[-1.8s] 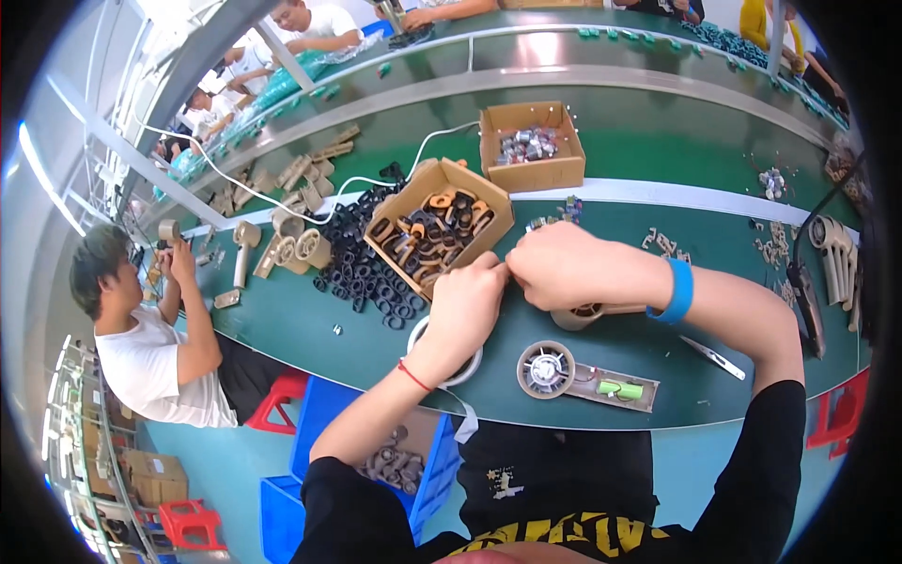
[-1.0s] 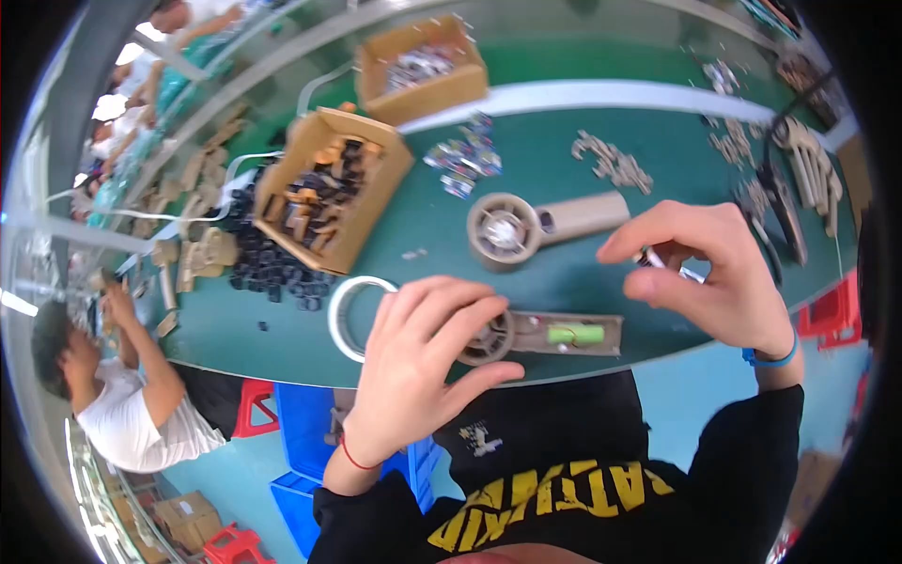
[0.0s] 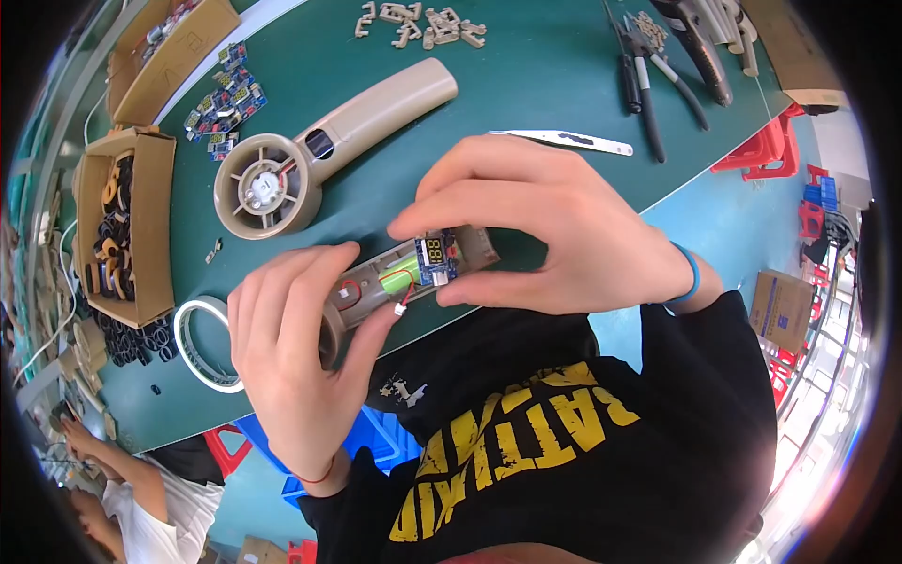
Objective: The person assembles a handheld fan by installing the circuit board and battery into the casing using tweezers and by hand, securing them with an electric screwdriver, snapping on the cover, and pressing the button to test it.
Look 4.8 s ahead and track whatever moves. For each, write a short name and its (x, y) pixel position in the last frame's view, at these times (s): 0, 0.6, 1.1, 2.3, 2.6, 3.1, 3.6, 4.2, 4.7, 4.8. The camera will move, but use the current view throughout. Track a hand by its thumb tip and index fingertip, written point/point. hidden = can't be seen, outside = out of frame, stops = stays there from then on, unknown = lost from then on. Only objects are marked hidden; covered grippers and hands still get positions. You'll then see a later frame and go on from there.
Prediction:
small blue circuit board with display: (437, 257) (366, 281) (386, 273) (343, 306) (341, 304) (335, 298) (388, 297) (395, 288) (381, 270) (384, 267)
left hand: (382, 314)/(347, 263) (346, 300)/(329, 279) (401, 306)/(349, 250) (362, 316)/(330, 289) (362, 316)/(332, 285) (347, 315)/(324, 285) (377, 312)/(367, 278) (380, 307)/(369, 270) (369, 296)/(355, 280) (368, 297)/(354, 285)
right hand: (459, 288)/(416, 231) (399, 310)/(335, 263) (427, 308)/(358, 279) (405, 309)/(399, 289) (394, 298)/(395, 285) (384, 292)/(387, 281) (401, 304)/(394, 274) (400, 284)/(384, 261) (409, 252)/(368, 241) (409, 250)/(369, 243)

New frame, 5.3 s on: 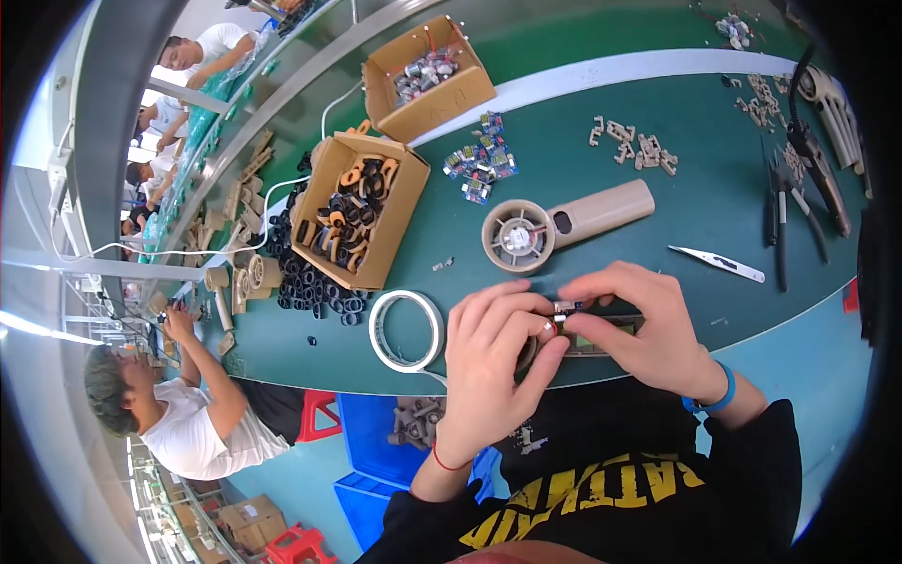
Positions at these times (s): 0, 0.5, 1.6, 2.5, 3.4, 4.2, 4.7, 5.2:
small blue circuit board with display: (565, 310) (550, 312) (557, 313) (544, 328) (549, 329) (545, 333) (555, 323) (555, 365)
open beige fan casing with green battery: (575, 338) (575, 338) (575, 338) (575, 338) (575, 338) (575, 338) (575, 338) (557, 343)
left hand: (556, 341)/(548, 331) (537, 339)/(528, 332) (536, 339)/(532, 331) (527, 348)/(529, 337) (536, 347)/(541, 318) (533, 345)/(536, 322) (530, 363)/(535, 309) (526, 369)/(529, 326)
right hand: (570, 321)/(564, 288) (561, 322)/(555, 299) (569, 322)/(560, 299) (563, 335)/(561, 314) (564, 336)/(569, 315) (564, 339)/(568, 322) (568, 332)/(565, 314) (575, 388)/(562, 348)

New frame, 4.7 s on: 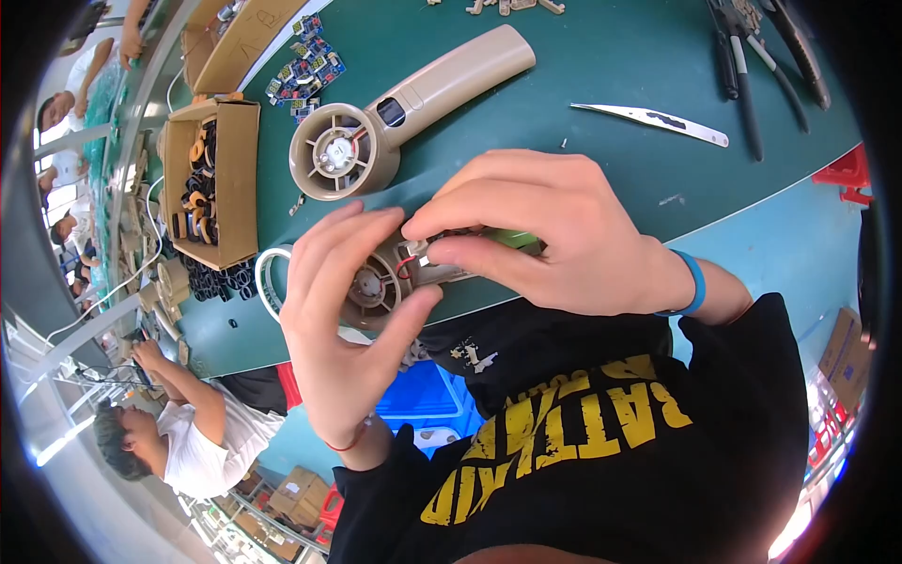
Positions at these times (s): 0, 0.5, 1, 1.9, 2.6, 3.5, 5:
small blue circuit board with display: (419, 250) (447, 297) (432, 270) (437, 277) (429, 270) (453, 246) (456, 245)
open beige fan casing with green battery: (434, 265) (439, 270) (448, 258) (439, 268) (419, 283) (451, 249) (475, 239)
left hand: (423, 294)/(400, 231) (428, 298)/(405, 252) (442, 311)/(409, 254) (421, 317)/(408, 255) (415, 301)/(400, 244) (459, 276)/(427, 219) (460, 271)/(423, 226)
right hand: (442, 255)/(429, 234) (484, 318)/(444, 276) (490, 305)/(457, 268) (472, 304)/(450, 257) (470, 293)/(439, 243) (476, 266)/(459, 227) unknown

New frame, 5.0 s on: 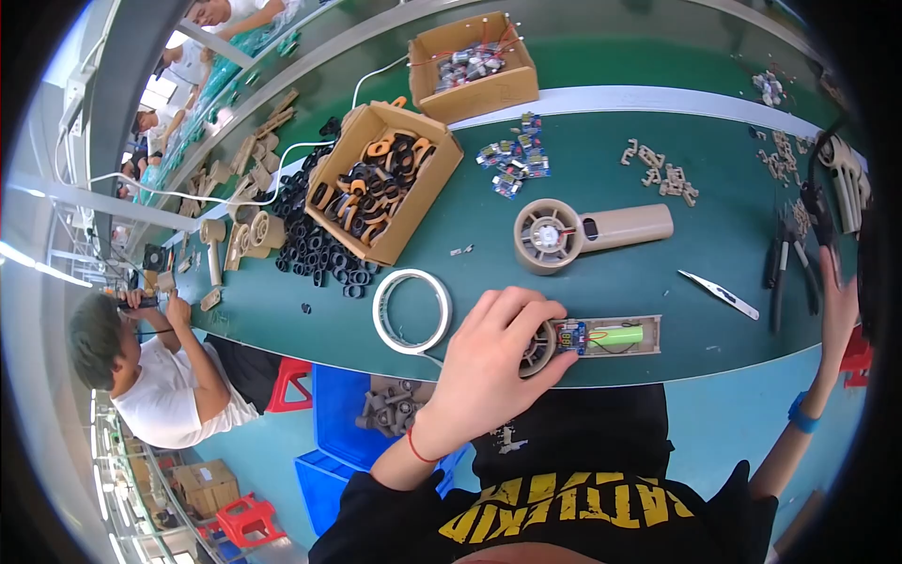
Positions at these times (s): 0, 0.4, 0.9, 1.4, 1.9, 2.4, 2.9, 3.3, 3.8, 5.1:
small blue circuit board with display: (571, 337) (566, 343) (547, 342) (548, 343) hidden hidden hidden (581, 336) (564, 349) (577, 343)
open beige fan casing with green battery: (581, 338) (576, 343) (555, 342) (558, 344) (583, 344) (583, 344) (583, 344) (583, 344) (573, 354) (582, 344)
black electric screwdriver: (823, 233) (821, 222) (793, 283) (772, 277) (783, 301) hidden hidden (808, 353) (701, 311) (691, 354)
left hand: (562, 357)/(559, 315) (559, 361)/(565, 326) (532, 358)/(546, 324) (536, 365)/(551, 323) (601, 337)/(624, 311) (610, 348)/(615, 343) (597, 346)/(603, 339) (589, 353)/(593, 291) (551, 371)/(558, 330) (568, 359)/(566, 328)
right hand: (832, 253)/(851, 227) (819, 249)/(829, 219) (805, 274)/(765, 150) (742, 268)/(753, 201) (824, 328)/(845, 240) (775, 375)/(812, 318) (761, 411)/(811, 350) (818, 443)/(856, 338) (781, 379)/(763, 304) (667, 386)/(658, 381)

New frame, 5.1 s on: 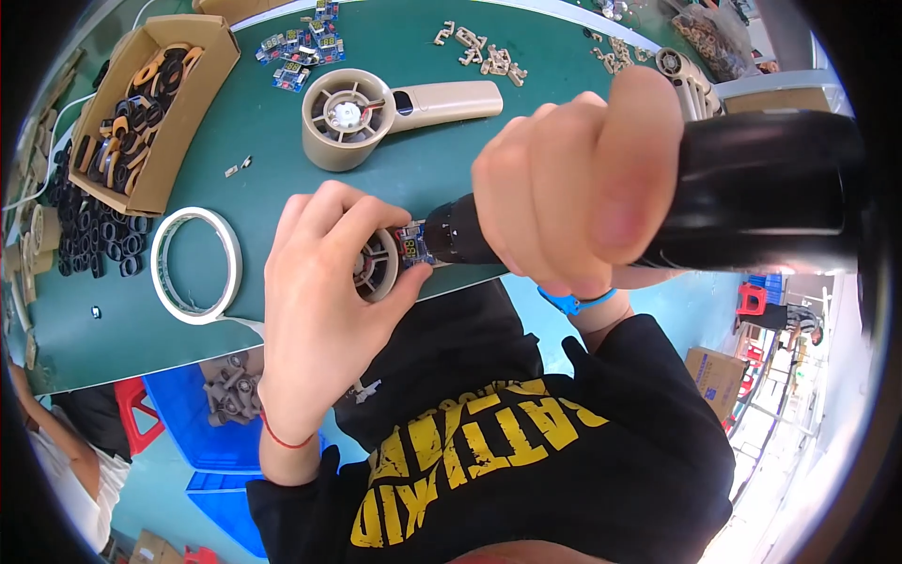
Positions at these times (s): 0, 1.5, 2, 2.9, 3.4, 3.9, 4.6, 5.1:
small blue circuit board with display: (414, 245) (409, 240) (392, 255) (383, 279) (387, 263) (397, 253) (429, 245) (400, 250)
open beige fan casing with green battery: (420, 247) (422, 239) (409, 253) (370, 279) (401, 262) (415, 248) (437, 245) (415, 246)
black electric screwdriver: (662, 197) (696, 88) (613, 78) (671, 125) stops
left hand: (406, 270)/(397, 229) (399, 271)/(387, 235) (385, 290)/(379, 281) (379, 304)/(389, 293) (378, 297)/(382, 283) (391, 286)/(388, 231) (416, 281)/(418, 229) (384, 285)/(389, 224)
right hand: (658, 242)/(620, 246) (820, 118)/(652, 2) outside (419, 279)/(406, 253) (470, 244)/(459, 209) (536, 117)/(536, 95) (525, 99)/(530, 93) (527, 133)/(530, 117)

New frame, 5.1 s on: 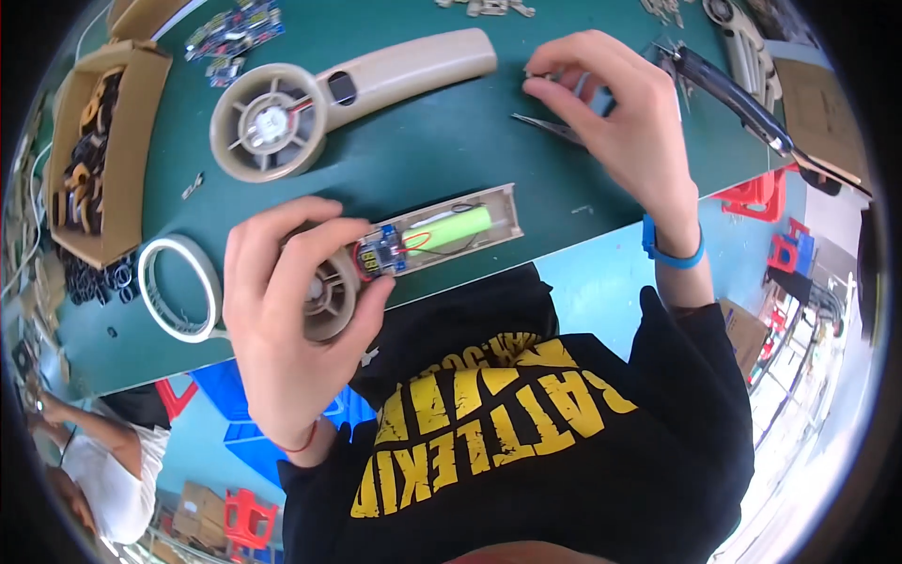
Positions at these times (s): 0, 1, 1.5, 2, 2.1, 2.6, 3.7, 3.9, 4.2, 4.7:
silver tweezers: (557, 130) (557, 130) (557, 130) (557, 130) (557, 130) (557, 130) (557, 130) (557, 130) (540, 173) (499, 269)
left hand: (367, 286)/(357, 234) (356, 291)/(348, 215) (355, 295)/(352, 222) (368, 285)/(349, 231) (367, 283)/(342, 229) (367, 284)/(341, 234) (372, 268)/(345, 210) (371, 269)/(346, 223) (375, 270)/(353, 229) (375, 277)/(361, 224)
right hand: (539, 91)/(542, 73) (419, 282)/(399, 274) (415, 289)/(419, 279) (430, 275)/(390, 225) (429, 274)/(388, 224) (427, 269)/(396, 216) (425, 259)/(387, 205) (427, 263)/(386, 212) (501, 190)/(496, 147) (521, 260)/(504, 243)

